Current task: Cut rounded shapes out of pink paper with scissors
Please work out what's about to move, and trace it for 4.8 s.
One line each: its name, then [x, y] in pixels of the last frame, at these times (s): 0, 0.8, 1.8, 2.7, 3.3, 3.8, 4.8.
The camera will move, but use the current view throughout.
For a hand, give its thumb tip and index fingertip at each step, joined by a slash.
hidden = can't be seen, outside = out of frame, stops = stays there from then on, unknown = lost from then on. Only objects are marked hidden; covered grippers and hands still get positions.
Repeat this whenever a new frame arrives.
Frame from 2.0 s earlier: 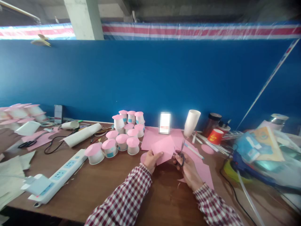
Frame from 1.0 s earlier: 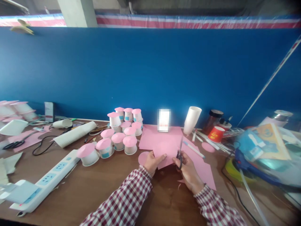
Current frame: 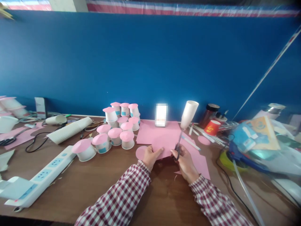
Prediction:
dark-handled scissors: [178, 146] [179, 147] [168, 152] [170, 150] [172, 149] stops
small pink paper piece: [164, 146] [164, 141] hidden [157, 138] [159, 139] stops
right hand: [171, 150]/[173, 145] [173, 148]/[173, 145] [166, 155]/[164, 153] [167, 152]/[166, 150] [168, 151]/[167, 149] stops

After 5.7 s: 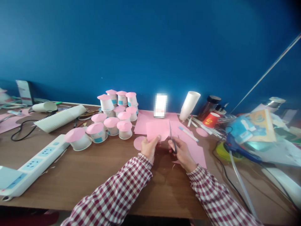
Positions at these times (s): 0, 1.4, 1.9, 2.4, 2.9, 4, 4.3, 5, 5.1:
left hand: [162, 135]/[159, 137] [164, 137]/[161, 135] [166, 133]/[163, 134] [169, 134]/[167, 137] stops

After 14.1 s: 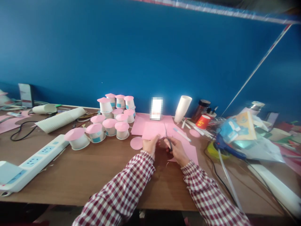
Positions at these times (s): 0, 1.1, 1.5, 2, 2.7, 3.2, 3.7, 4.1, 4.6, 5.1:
dark-handled scissors: [167, 137] [167, 138] [167, 138] [167, 137] [166, 139] [169, 138] [168, 139] [168, 139] [167, 139] [160, 142]
small pink paper piece: [153, 130] [153, 130] [153, 130] [153, 130] [143, 126] [147, 128] [148, 134] [149, 135] [147, 133] [137, 131]
left hand: [161, 134]/[159, 137] [161, 134]/[158, 136] [161, 134]/[158, 137] [161, 134]/[158, 137] [149, 128]/[147, 128] [150, 132]/[150, 132] [152, 138]/[151, 138] [154, 140]/[152, 139] [153, 138]/[150, 138] [144, 134]/[142, 134]
right hand: [164, 139]/[163, 140] [165, 139]/[163, 141] [165, 139]/[163, 140] [165, 139]/[163, 141] [163, 141]/[162, 140] [167, 140]/[167, 137] [167, 141]/[166, 141] [167, 142]/[167, 143] [166, 142]/[166, 141] [161, 149]/[159, 145]

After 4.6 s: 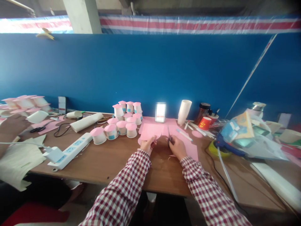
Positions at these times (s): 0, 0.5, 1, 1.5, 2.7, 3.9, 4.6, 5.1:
dark-handled scissors: [169, 137] [162, 139] [163, 139] [164, 139] [163, 141] [163, 141] [164, 140] [165, 139]
small pink paper piece: [151, 131] [143, 129] [146, 130] [148, 131] [145, 131] [148, 132] [151, 132] [152, 132]
left hand: [156, 135]/[154, 135] [149, 132]/[147, 132] [152, 132]/[150, 133] [154, 134]/[151, 133] [150, 133]/[148, 134] [153, 133]/[151, 135] [156, 135]/[154, 137] [157, 135]/[156, 138]
right hand: [168, 139]/[168, 138] [164, 145]/[162, 142] [164, 144]/[164, 145] [165, 144]/[164, 142] [165, 141]/[160, 145] [163, 142]/[159, 144] [163, 141]/[160, 142] [164, 140]/[162, 141]

